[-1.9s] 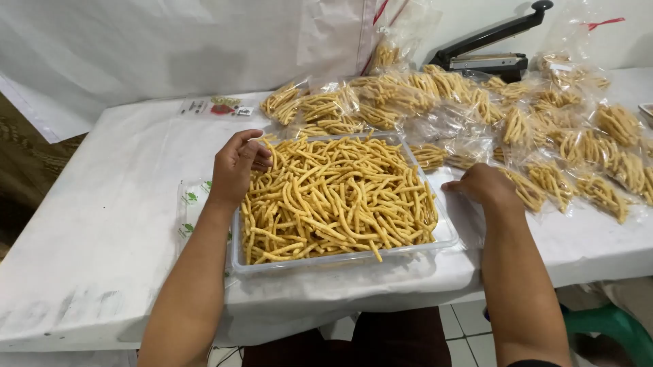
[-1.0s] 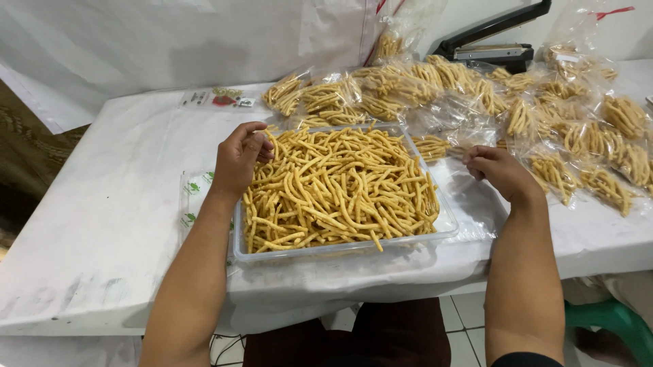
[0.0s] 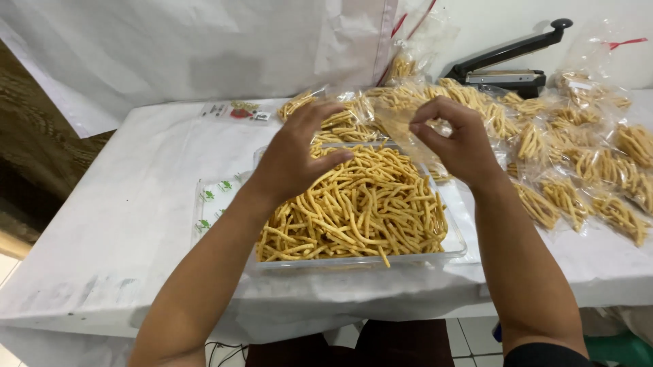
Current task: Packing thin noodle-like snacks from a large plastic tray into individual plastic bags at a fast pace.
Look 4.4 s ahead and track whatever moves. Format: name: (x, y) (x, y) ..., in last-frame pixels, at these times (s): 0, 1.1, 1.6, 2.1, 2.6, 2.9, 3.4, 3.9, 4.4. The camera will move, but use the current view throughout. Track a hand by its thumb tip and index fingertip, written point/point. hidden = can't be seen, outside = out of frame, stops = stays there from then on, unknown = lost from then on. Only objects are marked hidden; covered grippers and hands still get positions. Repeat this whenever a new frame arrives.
small clear plastic bag: (403, 138) (341, 182) (348, 241) (300, 143) (312, 136) (314, 140) (314, 140) (318, 142) (308, 144)
yellow snack stick: hidden hidden hidden hidden hidden hidden (395, 137) (320, 139) hidden
left hand: (354, 154)/(345, 108) (363, 139)/(354, 141) (366, 167)/(340, 165) (272, 93)/(263, 94) (305, 150)/(305, 143) (308, 154)/(305, 155) (304, 158)/(309, 156) (310, 155)/(310, 158) (312, 158)/(319, 143)
right hand: (408, 128)/(412, 121) (359, 148)/(364, 151) (386, 174)/(381, 185) (409, 152)/(386, 150) (414, 147)/(413, 150) (407, 182)/(416, 180) (405, 133)/(408, 136) (327, 134)/(332, 131) (316, 142)/(323, 143)

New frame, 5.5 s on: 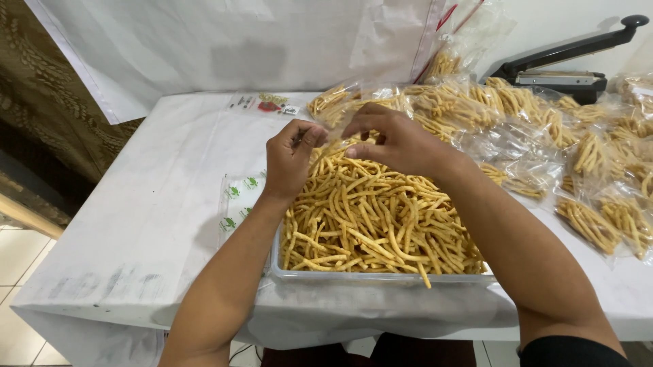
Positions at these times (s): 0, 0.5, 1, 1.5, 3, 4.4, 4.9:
yellow snack stick: hidden hidden hidden (399, 105) (334, 153) hidden hidden
yellow snack stick: hidden hidden hidden hidden hidden (408, 85) (368, 118)
left hand: (316, 125)/(325, 133) (322, 136)/(322, 142) stops
right hand: (344, 153)/(340, 139) (373, 136)/(365, 133) (350, 165)/(349, 162) (404, 94)/(401, 78) (367, 120)/(351, 138) (444, 77)/(446, 74) (392, 105)/(394, 97)

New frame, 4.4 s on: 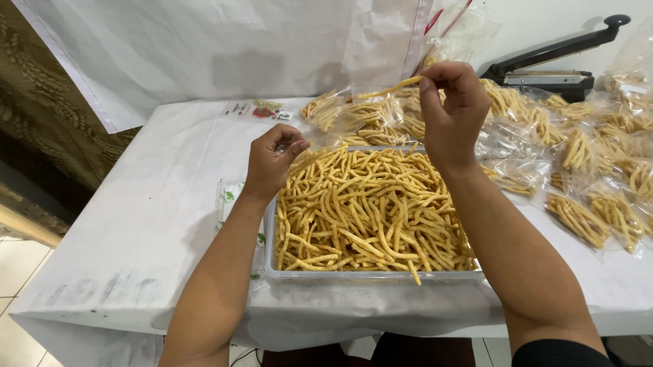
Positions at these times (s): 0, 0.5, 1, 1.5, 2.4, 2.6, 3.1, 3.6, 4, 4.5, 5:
yellow snack stick: (391, 88) (354, 121) (326, 147) hidden hidden hidden hidden hidden hidden hidden hidden
yellow snack stick: hidden hidden hidden hidden hidden hidden (372, 116) (381, 104) (335, 133) (322, 147) hidden
right hand: (424, 79)/(425, 76) (377, 107)/(378, 99) (346, 131)/(350, 127) (355, 119)/(331, 136) (359, 188)/(361, 184) (359, 153)/(358, 148) (398, 98)/(408, 101) (419, 96)/(429, 101) (356, 122)/(358, 117) (343, 130)/(347, 126) (358, 124)/(331, 132)

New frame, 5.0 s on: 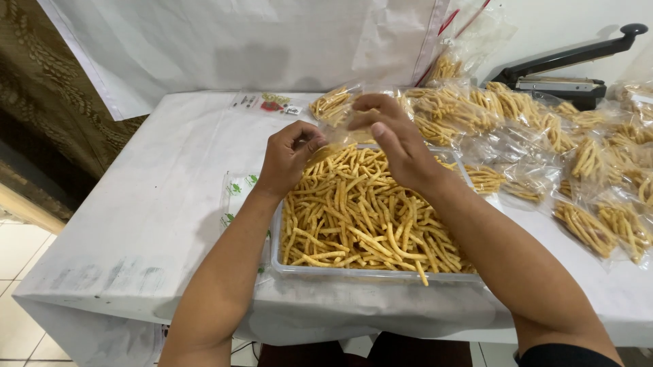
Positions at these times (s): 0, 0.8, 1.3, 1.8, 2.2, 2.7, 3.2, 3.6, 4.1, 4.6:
yellow snack stick: hidden (364, 145) (406, 99) (347, 128) (352, 132) hidden hidden hidden hidden hidden
right hand: (375, 121)/(346, 128) (376, 123)/(374, 102) (428, 86)/(437, 70) (364, 125)/(371, 112) (371, 120)/(379, 108) (350, 136)/(352, 134) (350, 142)/(355, 140) (393, 98)/(387, 107) (362, 166)/(359, 164) (362, 159)/(361, 153)

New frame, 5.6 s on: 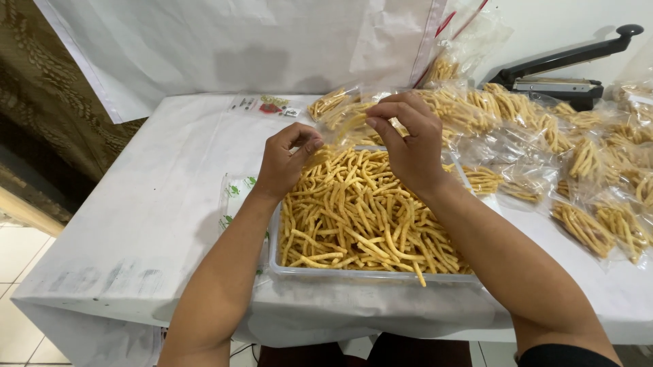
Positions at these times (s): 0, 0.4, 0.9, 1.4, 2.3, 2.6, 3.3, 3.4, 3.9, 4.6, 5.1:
yellow snack stick: (348, 124) (337, 137) hidden hidden hidden hidden hidden hidden hidden hidden hidden
yellow snack stick: hidden hidden hidden hidden (402, 87) (388, 96) (335, 142) hidden hidden hidden hidden
left hand: (322, 139)/(321, 142) (322, 139)/(322, 140) (320, 137)/(321, 139) (312, 130)/(315, 133) (317, 136)/(317, 138) (318, 135)/(319, 137) (320, 136)/(323, 139) (319, 135)/(323, 139) (321, 135)/(326, 138) (315, 129)/(318, 130) (316, 135)/(322, 136)
right hand: (369, 113)/(368, 111) (359, 131)/(361, 126) (335, 153)/(325, 148) (366, 132)/(362, 131) (428, 83)/(431, 80) (413, 93)/(413, 87) (350, 137)/(356, 131) (347, 137)/(345, 128) (336, 157)/(338, 147) (378, 137)/(374, 136) (377, 141)/(373, 128)

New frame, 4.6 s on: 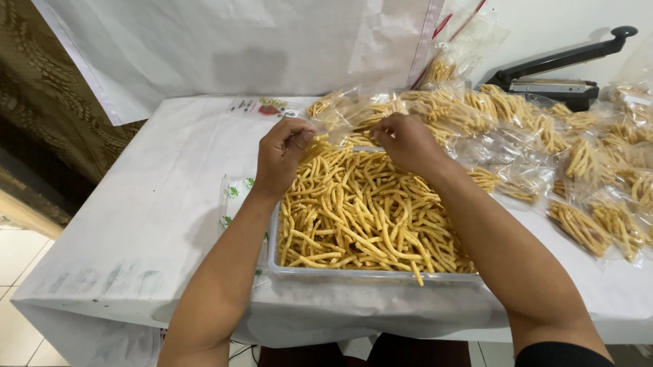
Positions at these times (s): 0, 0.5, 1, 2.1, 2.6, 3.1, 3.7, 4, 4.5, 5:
small clear plastic bag: (329, 127) (331, 136) (333, 137) (335, 147) (334, 146) (334, 143) (328, 128) (327, 126) (334, 130) (335, 141)
yellow snack stick: hidden hidden (402, 93) (334, 142) hidden hidden hidden hidden hidden hidden
yellow snack stick: hidden hidden hidden hidden hidden hidden hidden hidden (385, 94) (341, 134)
left hand: (313, 130)/(316, 131) (314, 136)/(320, 137) (316, 139)/(320, 140) (319, 138)/(328, 141) (315, 134)/(325, 139) (318, 140)/(324, 140) (311, 132)/(316, 132) (311, 132)/(314, 131) (318, 139)/(318, 139) (317, 136)/(325, 138)
right hand: (375, 138)/(371, 136) (375, 141)/(370, 128) (416, 84)/(425, 70) (349, 137)/(348, 127) (340, 143)/(330, 149) (361, 118)/(370, 127) (348, 168)/(341, 165) (338, 193)/(332, 189) (419, 84)/(415, 83) (358, 130)/(357, 122)

